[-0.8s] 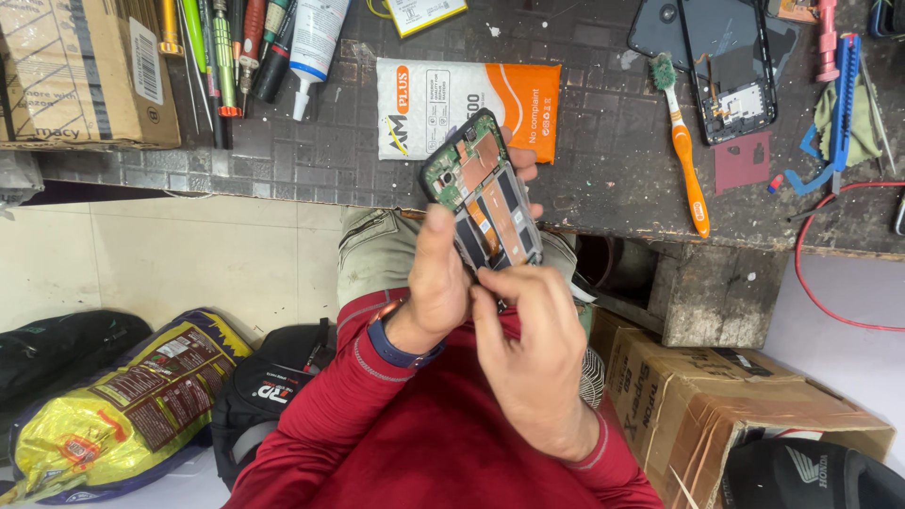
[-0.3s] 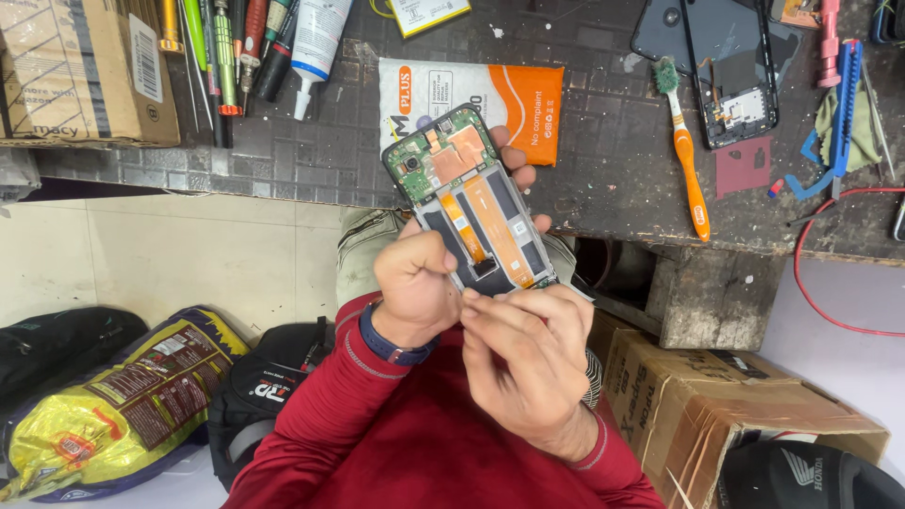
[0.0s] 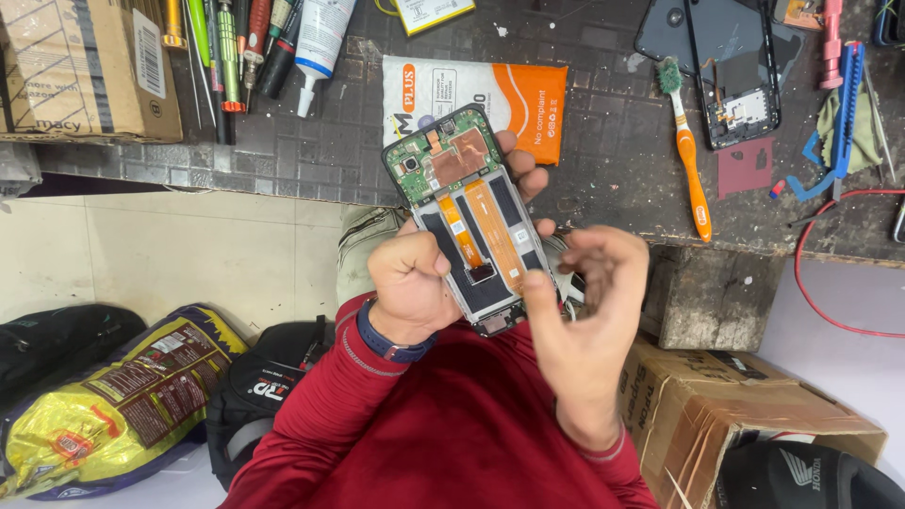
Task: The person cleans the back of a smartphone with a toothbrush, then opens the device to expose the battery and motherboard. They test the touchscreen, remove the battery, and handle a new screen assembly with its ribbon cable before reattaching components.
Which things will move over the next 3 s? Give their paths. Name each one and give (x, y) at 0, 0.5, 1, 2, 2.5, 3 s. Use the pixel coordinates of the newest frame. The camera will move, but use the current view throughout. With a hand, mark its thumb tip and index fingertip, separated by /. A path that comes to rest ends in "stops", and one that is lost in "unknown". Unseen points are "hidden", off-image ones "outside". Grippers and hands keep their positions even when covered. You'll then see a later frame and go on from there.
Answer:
opened smartphone with exposed motherboard: (468, 219) (470, 232) (470, 237) (473, 235) (467, 228) (459, 241)
left hand: (439, 265)/(501, 138) (438, 281)/(510, 158) (435, 287)/(509, 166) (446, 286)/(502, 165) (443, 281)/(494, 149) (433, 288)/(481, 155)
right hand: (533, 270)/(581, 235) (547, 259)/(548, 229) (545, 270)/(553, 243) (510, 345)/(508, 278) (504, 355)/(495, 281) (602, 260)/(606, 226)

